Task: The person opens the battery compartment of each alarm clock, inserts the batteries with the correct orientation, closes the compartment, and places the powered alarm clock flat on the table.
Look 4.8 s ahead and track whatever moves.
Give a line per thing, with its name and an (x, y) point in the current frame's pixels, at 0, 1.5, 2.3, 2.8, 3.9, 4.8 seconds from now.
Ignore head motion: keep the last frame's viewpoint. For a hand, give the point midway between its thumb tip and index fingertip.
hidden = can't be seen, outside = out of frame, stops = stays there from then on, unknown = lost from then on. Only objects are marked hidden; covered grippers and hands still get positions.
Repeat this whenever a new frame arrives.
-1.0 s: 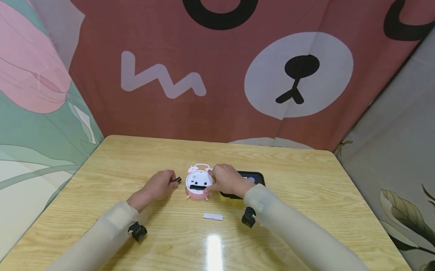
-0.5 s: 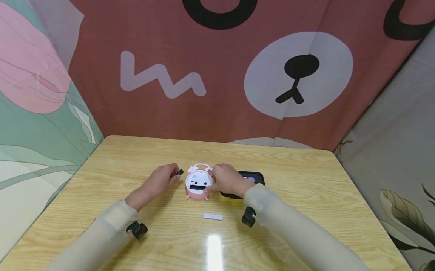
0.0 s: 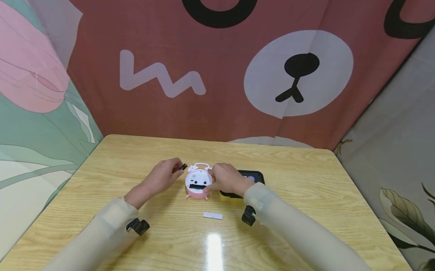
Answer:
black battery: (183, 167) (198, 180) (199, 182) (202, 186) hidden hidden
left hand: (184, 171) (199, 184) (199, 187) (199, 186) (205, 187) (204, 184)

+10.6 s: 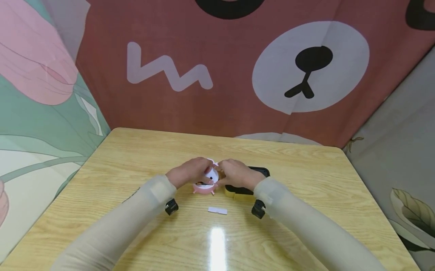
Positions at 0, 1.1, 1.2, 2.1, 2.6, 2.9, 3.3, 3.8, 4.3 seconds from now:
left hand: (212, 179) (204, 180) (204, 180) (204, 172) stops

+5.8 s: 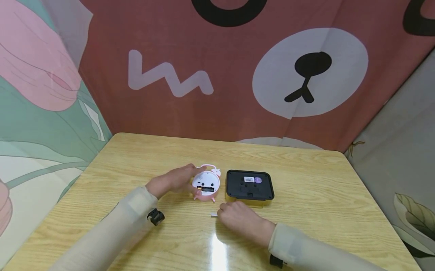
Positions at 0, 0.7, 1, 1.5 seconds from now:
white battery cover: (216, 215) (217, 208) (217, 200) (213, 191)
right hand: (228, 215) (230, 212) (227, 204) (224, 195)

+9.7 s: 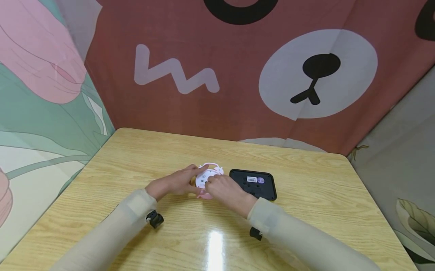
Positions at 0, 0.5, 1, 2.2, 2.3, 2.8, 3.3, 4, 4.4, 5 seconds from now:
left hand: (208, 179) (209, 179) (209, 178) (209, 178) (209, 178) (208, 176) (209, 171) (220, 178) (224, 184) (226, 186)
right hand: (213, 189) (214, 190) (213, 191) (211, 191) (210, 191) (209, 192) (216, 188) (228, 184) (233, 181) (230, 187)

